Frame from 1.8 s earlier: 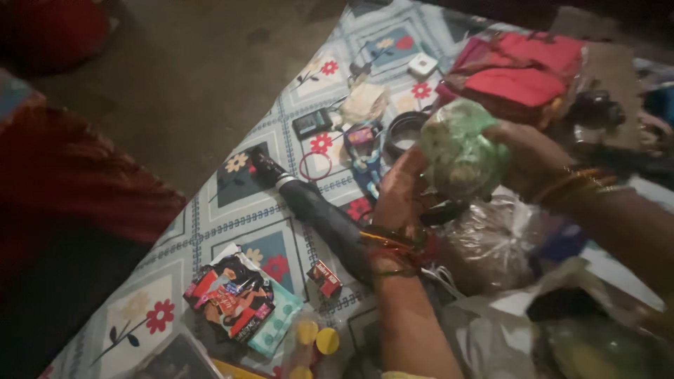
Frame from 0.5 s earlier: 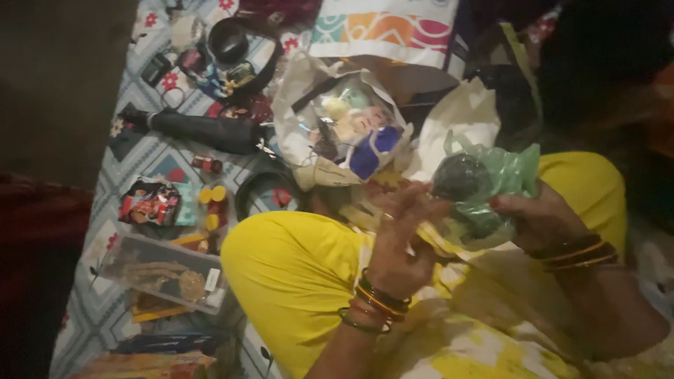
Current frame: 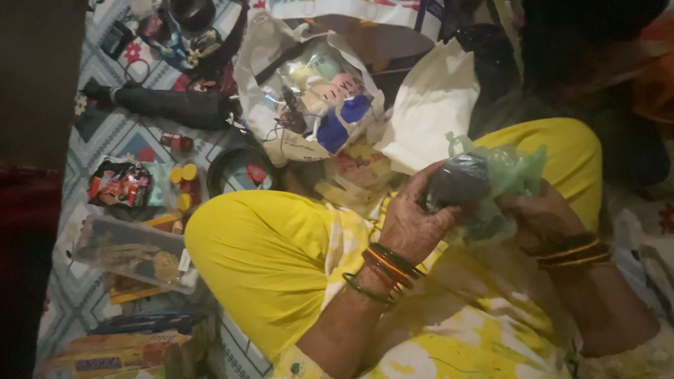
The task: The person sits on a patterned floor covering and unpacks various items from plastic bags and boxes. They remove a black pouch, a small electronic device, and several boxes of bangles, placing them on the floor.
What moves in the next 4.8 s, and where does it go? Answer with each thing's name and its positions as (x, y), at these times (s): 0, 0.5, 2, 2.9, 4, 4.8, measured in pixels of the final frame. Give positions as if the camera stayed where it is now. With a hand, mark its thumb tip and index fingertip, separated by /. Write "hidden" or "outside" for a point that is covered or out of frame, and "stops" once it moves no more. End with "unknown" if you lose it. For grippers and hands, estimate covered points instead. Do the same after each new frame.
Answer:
green plastic bag: (493, 189) (492, 190) (485, 200) (462, 204) (427, 182) (433, 172)
left hand: (456, 210)/(448, 162) (426, 206)/(420, 163) (451, 188)/(442, 183) (427, 192)/(429, 178) (381, 195)/(374, 111) (374, 236)/(378, 171)
right hand: (499, 197)/(488, 172) (522, 167)/(501, 165) (528, 182)/(523, 172) (527, 182)/(515, 163) (437, 234)/(429, 194) (394, 223)/(386, 209)

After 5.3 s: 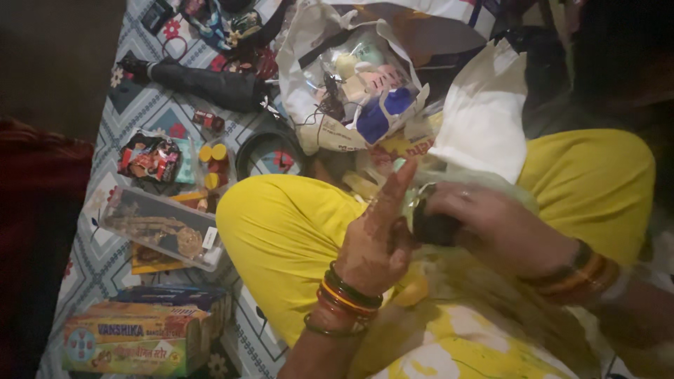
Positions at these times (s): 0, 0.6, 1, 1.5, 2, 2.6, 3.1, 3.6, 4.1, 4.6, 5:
green plastic bag: (458, 181) (467, 204) (485, 260) stops
small black plastic pouch: (436, 216) (566, 152) (535, 177) (535, 187) (533, 181) (487, 190) (494, 176) (491, 175) (494, 142) (468, 155) (473, 167)
left hand: (396, 233)/(404, 160) (430, 242)/(430, 180) (524, 206)/(526, 140) (484, 171)/(502, 165) (489, 189)/(488, 164) (488, 191)/(503, 161) (481, 189)/(488, 161) (498, 182)/(503, 156) (446, 136)/(454, 137) (434, 162)/(428, 134) (455, 168)/(441, 158)
right hand: (459, 236)/(436, 207) (577, 160)/(560, 135) (552, 176)/(526, 156) (563, 187)/(567, 171) (549, 199)/(592, 175) (511, 198)/(503, 184) (543, 158)/(533, 149) (570, 144)/(556, 119) (532, 150)/(530, 141) (530, 166)/(528, 151) (494, 177)/(492, 133)

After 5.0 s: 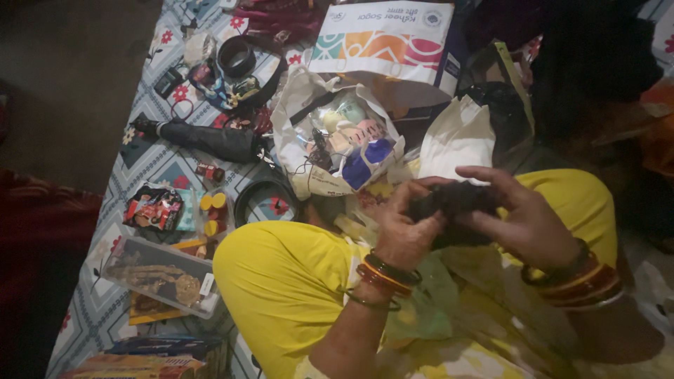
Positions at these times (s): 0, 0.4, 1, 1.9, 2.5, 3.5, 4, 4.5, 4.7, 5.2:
small black plastic pouch: (455, 208) (471, 194) (460, 210) (457, 218) (447, 228) (452, 228) (453, 227) (454, 230) (449, 228) (450, 233)
left hand: (439, 210)/(426, 201) (418, 222)/(424, 178) (420, 228)/(441, 220) (430, 242)/(425, 214) (419, 234)/(420, 219) (422, 213)/(426, 194) (422, 228)/(429, 208) (429, 246)/(433, 212) (426, 244)/(430, 216) (426, 246)/(428, 220)
right hand: (475, 218)/(470, 178) (524, 177)/(533, 167) (522, 226)/(510, 199) (493, 239)/(474, 214) (463, 246)/(472, 219) (467, 234)/(467, 219) (485, 218)/(480, 192) (474, 234)/(472, 215) (473, 236)/(470, 217) (473, 244)/(470, 224)

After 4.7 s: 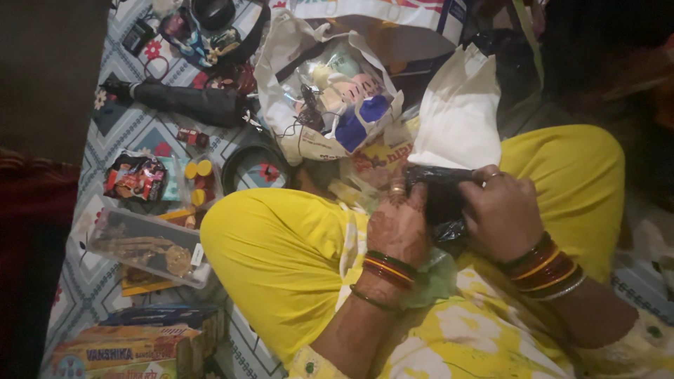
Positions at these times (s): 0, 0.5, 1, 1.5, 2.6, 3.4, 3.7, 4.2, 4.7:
small black plastic pouch: (442, 200) (443, 206) (438, 208) (445, 200) (455, 193) (422, 194) (425, 200) (432, 195) (420, 183)
small box with gold drop earrings: hidden hidden (433, 204) (443, 206) (583, 177) stops
small clear box with hoop rings: hidden hidden hidden hidden hidden hidden (449, 182) (459, 183) (460, 193)
left hand: (418, 218)/(422, 188) (417, 220)/(420, 192) (421, 219)/(421, 182) (428, 218)/(438, 179) (423, 180)/(436, 154) (410, 219)/(401, 180) (400, 217)/(400, 178) (421, 201)/(427, 168) (434, 195)/(441, 173)
right hand: (467, 208)/(464, 188) (466, 216)/(463, 195) (449, 220)/(450, 186) (466, 206)/(457, 177) (611, 171)/(625, 158) (432, 203)/(421, 185) (466, 188)/(456, 180) (478, 194)/(471, 166) (480, 203)/(471, 173)

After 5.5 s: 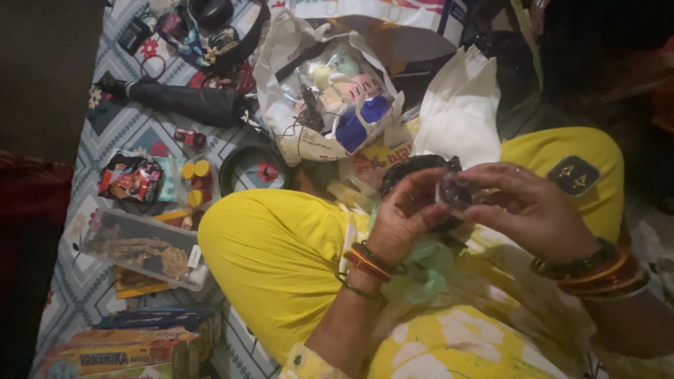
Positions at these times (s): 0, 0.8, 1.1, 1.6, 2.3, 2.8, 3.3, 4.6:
small clear box with hoop rings: (456, 192) (449, 204) (442, 201) (446, 205) (442, 201) (440, 200) (441, 200) (452, 201)
left hand: (442, 204)/(443, 172) (423, 187)/(457, 192) (416, 181)/(461, 183) (421, 189)/(454, 194) (416, 182)/(455, 185) (415, 182)/(455, 183) (416, 182)/(454, 182) (426, 188)/(458, 193)
right hand: (473, 216)/(465, 173) (475, 197)/(463, 166) (516, 176)/(502, 166) (463, 208)/(458, 187) (516, 181)/(500, 183) (503, 186)/(495, 192) (498, 177)/(491, 190) (457, 201)/(452, 157)

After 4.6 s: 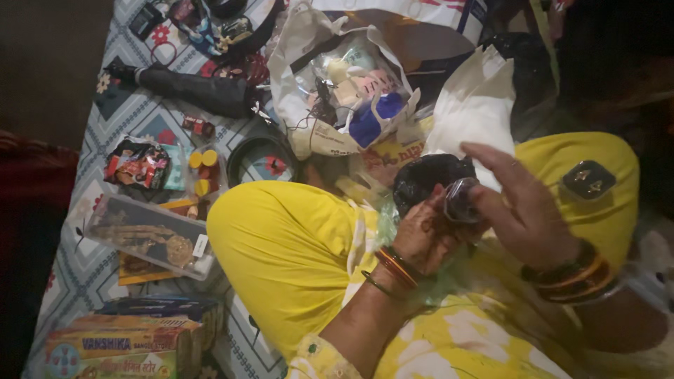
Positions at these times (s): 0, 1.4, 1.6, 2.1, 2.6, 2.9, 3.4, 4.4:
small black plastic pouch: (425, 179) (425, 179) (425, 179) (437, 204) (440, 200) (442, 199) (431, 194) (474, 176)
small box with gold drop earrings: (588, 181) (588, 181) (588, 181) (588, 181) (588, 181) (572, 190) hidden hidden
small clear box with hoop rings: (462, 201) (467, 205) (506, 163) (438, 183) hidden hidden hidden hidden
left hand: (435, 187)/(467, 193) (447, 189)/(454, 171) (421, 176)/(418, 159) (418, 218)/(426, 213) (418, 216)/(424, 216) (413, 225)/(421, 226) (409, 220)/(420, 220) (477, 176)/(484, 149)
right hand: (468, 201)/(464, 156) (473, 228)/(475, 171) (485, 197)/(504, 142) (449, 195)/(445, 165) (478, 197)/(471, 162) (545, 201)/(552, 158) (443, 211)/(429, 177) (470, 224)/(478, 124)

